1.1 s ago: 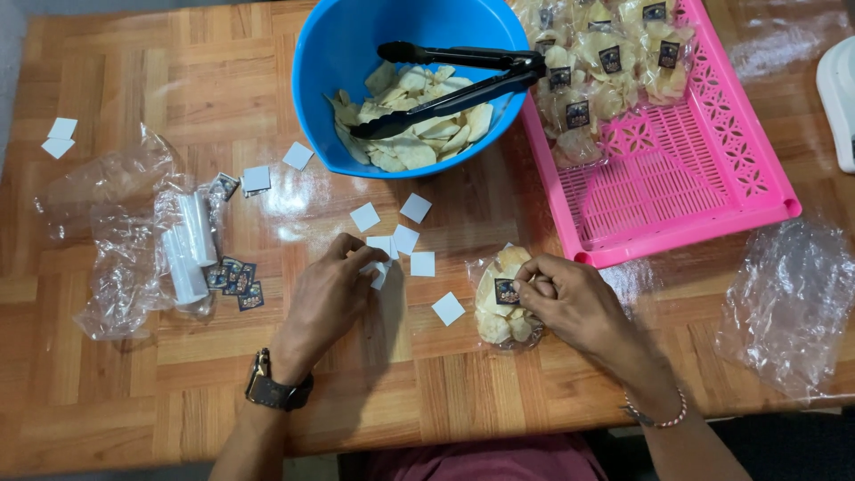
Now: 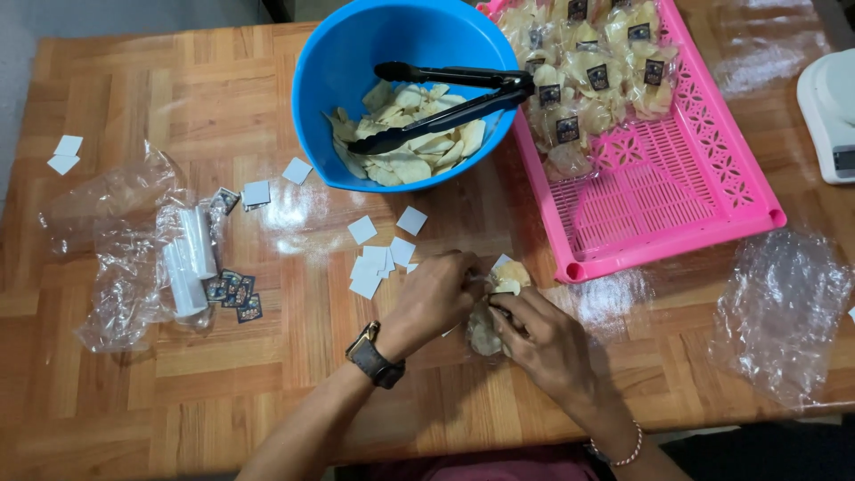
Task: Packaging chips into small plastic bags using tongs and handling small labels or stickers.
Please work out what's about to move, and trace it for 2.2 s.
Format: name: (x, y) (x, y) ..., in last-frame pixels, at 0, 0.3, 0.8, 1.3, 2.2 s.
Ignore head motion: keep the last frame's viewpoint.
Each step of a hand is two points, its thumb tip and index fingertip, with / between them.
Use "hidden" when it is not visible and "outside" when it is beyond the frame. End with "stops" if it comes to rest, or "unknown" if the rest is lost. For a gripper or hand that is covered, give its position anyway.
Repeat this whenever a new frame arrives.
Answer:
small clear bag of chips with black label: (497, 307) (501, 304) (518, 323) (662, 112) (612, 112)
left hand: (479, 286)/(465, 288) (491, 290)/(471, 295) (489, 336)/(486, 299) (474, 324)/(477, 297) (565, 226)/(535, 256)
right hand: (493, 315)/(495, 300) (497, 319)/(536, 267) (521, 335)/(534, 333) (662, 113)/(676, 111) (613, 108)/(638, 94)

